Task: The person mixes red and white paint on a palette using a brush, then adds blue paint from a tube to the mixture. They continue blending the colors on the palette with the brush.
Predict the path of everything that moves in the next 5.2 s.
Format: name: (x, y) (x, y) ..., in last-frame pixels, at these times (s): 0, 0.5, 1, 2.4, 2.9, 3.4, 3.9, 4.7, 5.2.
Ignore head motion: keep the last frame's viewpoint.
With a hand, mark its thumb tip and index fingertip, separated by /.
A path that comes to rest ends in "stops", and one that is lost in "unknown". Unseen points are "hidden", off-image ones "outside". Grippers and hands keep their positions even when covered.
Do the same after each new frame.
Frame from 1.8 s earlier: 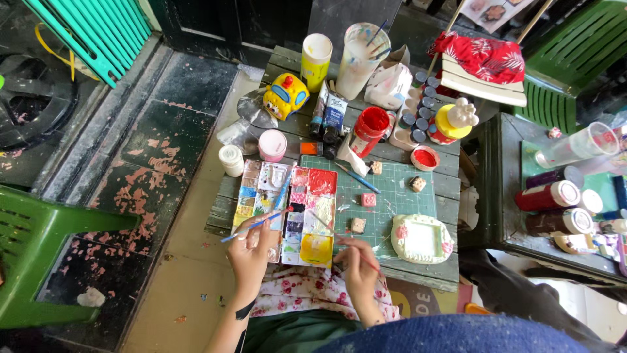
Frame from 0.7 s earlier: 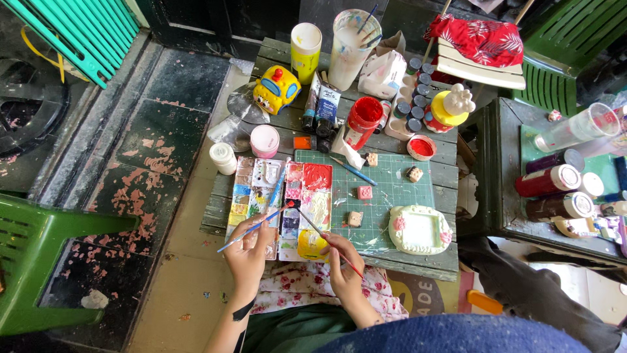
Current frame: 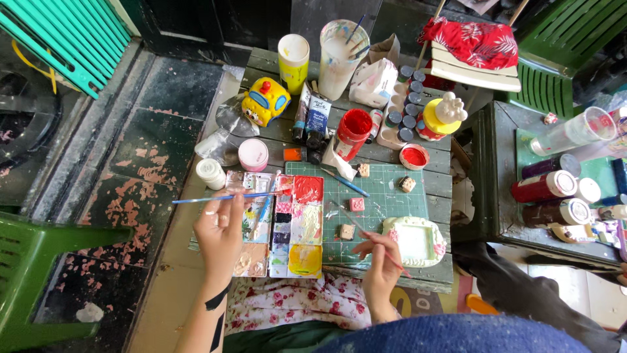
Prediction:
blue-handled paintbrush: (231, 197) (255, 232) (258, 223) (260, 229) (274, 214) (271, 214) (279, 210) (299, 198) (286, 210)
red-handled paintbrush: (371, 238) (335, 247) (327, 236) (345, 228) (361, 209) (358, 206) (378, 200) (396, 182) (384, 193)
left hand: (239, 200)/(241, 193) (261, 232)/(260, 224) (267, 222)/(266, 215) (267, 228)/(265, 221) (282, 213)/(280, 205) (278, 214)/(277, 206) (285, 210)/(284, 203) (306, 199)/(305, 191) (293, 211)/(292, 203)
right hand: (379, 244)/(372, 238) (336, 250)/(333, 242) (328, 241)/(324, 233) (343, 228)/(337, 220) (360, 208)/(356, 202) (357, 206)/(353, 201) (375, 198)/(369, 194) (394, 181)/(388, 180) (381, 190)/(375, 191)

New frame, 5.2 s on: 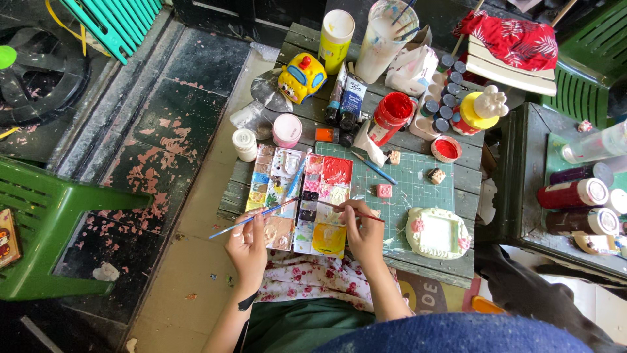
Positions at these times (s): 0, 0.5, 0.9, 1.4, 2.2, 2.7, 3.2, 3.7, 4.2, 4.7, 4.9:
blue-handled paintbrush: (254, 218) (241, 227) (234, 226) (230, 227) (216, 225) (204, 228) (206, 230) (196, 227) (182, 217) (176, 216) (178, 228)
red-handled paintbrush: (351, 211) (340, 218) (333, 217) (330, 217) (319, 223) (304, 231) (304, 238) (301, 231) (290, 222) stops
left hand: (260, 220)/(260, 211) (248, 227)/(249, 218) (241, 228)/(241, 220) (236, 228)/(234, 217) (222, 227)/(220, 215) (211, 231)/(212, 222) (212, 231)/(211, 221) (203, 229)/(201, 217) (191, 217)/(188, 208) (183, 219)/(178, 209) (186, 228)/(179, 219)
right hand: (348, 207)/(343, 207) (335, 215)/(331, 213) (327, 215)/(323, 213) (322, 215)/(318, 213) (312, 221)/(306, 217) (292, 232)/(288, 227) (294, 238)/(291, 232) (292, 232)/(288, 228) (280, 225)/(285, 224) (298, 236)/(305, 233) (284, 239)/(295, 231)

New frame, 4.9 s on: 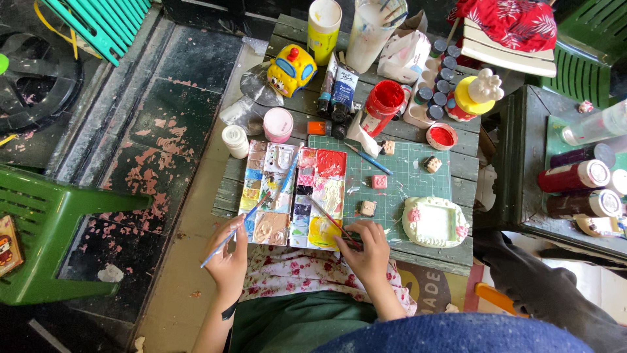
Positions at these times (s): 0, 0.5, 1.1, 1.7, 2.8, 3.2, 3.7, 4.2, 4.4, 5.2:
blue-handled paintbrush: (235, 229) (259, 231) (262, 216) (239, 223) (436, 147) (517, 100) (464, 120) (471, 131) (472, 135) (500, 146)
red-handled paintbrush: (335, 225) (359, 230) stops
open jar of red paint: (382, 107) (382, 107) (382, 107) (382, 107) (382, 107) (410, 110) (417, 130) (423, 135) (424, 137) (417, 127)
left hand: (241, 229)/(236, 220) (261, 237)/(261, 227) (256, 232)/(261, 220) (238, 224)/(238, 215) (431, 168)/(468, 144) (427, 125)/(412, 44) (425, 135)/(430, 66) (434, 141)/(441, 74) (434, 142)/(442, 75) (439, 137)/(423, 74)
right hand: (338, 236)/(350, 228) (345, 230)/(354, 222) (347, 225)/(357, 218) (357, 226)/(363, 222) (429, 174)/(436, 180) (528, 100)/(539, 94) (467, 128)/(477, 120) (462, 130)/(470, 125) (465, 133)/(472, 128) (540, 150)/(532, 151)

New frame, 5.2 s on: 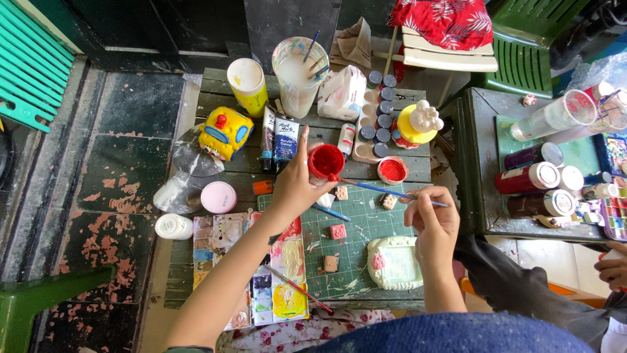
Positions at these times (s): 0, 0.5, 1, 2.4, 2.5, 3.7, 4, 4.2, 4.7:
blue-handled paintbrush: (390, 192) (335, 238) (243, 316) (175, 322) (176, 322) (202, 305) (207, 309) (210, 311) (214, 311)
red-handled paintbrush: (299, 288) (299, 288) hidden (300, 290) (302, 287) (310, 281) (306, 290) (303, 291) (301, 291)
left hand: (336, 185)/(303, 126) (292, 250)/(297, 224) (233, 324)/(239, 316) (192, 320)/(187, 315) (193, 319)/(188, 315) (215, 303)/(210, 298) (218, 307)/(213, 303) (220, 308)/(215, 306) (223, 309)/(218, 308)
right hand: (425, 195)/(419, 196) (371, 245)/(369, 240) (275, 333)/(281, 318) (315, 322)/(319, 311) (317, 316)/(321, 302) (317, 295)/(308, 295) (311, 309)/(303, 305) (308, 309)/(300, 306) (304, 310)/(297, 306)

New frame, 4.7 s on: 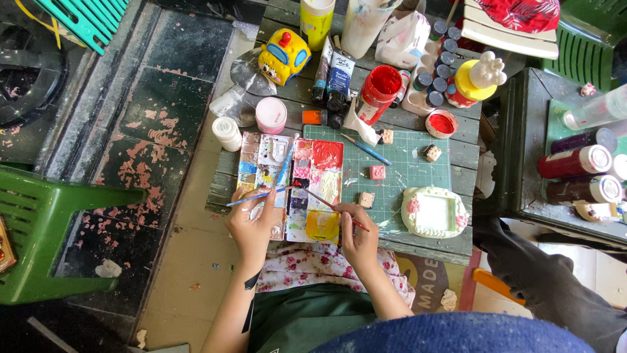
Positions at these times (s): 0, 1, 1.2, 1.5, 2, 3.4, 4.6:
red-handled paintbrush: (336, 210) (342, 201) (340, 203) (338, 208) (338, 209) (348, 204) (346, 207)
left hand: (271, 194)/(266, 193) (274, 189)/(270, 188) (274, 189)/(271, 188) (274, 190)/(270, 191) (273, 188)/(268, 190) (277, 180)/(274, 187) (281, 183)/(277, 190)
right hand: (345, 213)/(339, 209) (351, 203)/(344, 201) (349, 205)/(344, 202) (348, 212)/(343, 208) (347, 215)/(342, 210) (356, 212)/(352, 206) (354, 215)/(351, 209)

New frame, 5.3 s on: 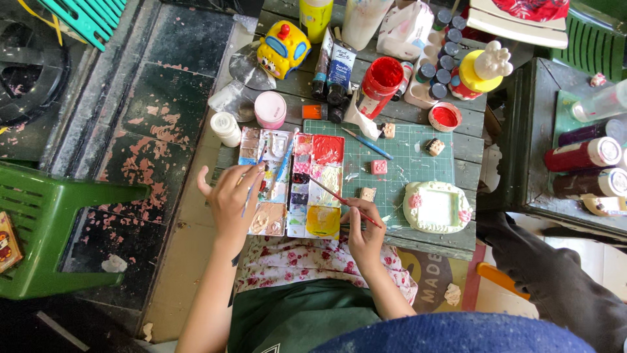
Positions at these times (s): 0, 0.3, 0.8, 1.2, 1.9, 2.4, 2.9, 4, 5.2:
red-handled paintbrush: (346, 202) (343, 202) (340, 193) (340, 190) (340, 191) (337, 192) (336, 195) stops
left hand: (261, 176)/(261, 167) (252, 182)/(264, 166) (233, 204)/(230, 195) (205, 194)/(213, 185) (215, 190)/(209, 186) (214, 191)/(208, 188) (213, 192)/(208, 189) (212, 194)/(206, 191) (210, 197)/(205, 195)
right hand: (353, 208)/(351, 202) (350, 206)/(348, 201) (344, 195)/(340, 193) (344, 191)/(338, 189) (346, 191)/(340, 191) (341, 192)/(336, 191) (345, 195)/(339, 193) (338, 197)/(333, 197) (338, 196)/(333, 196)

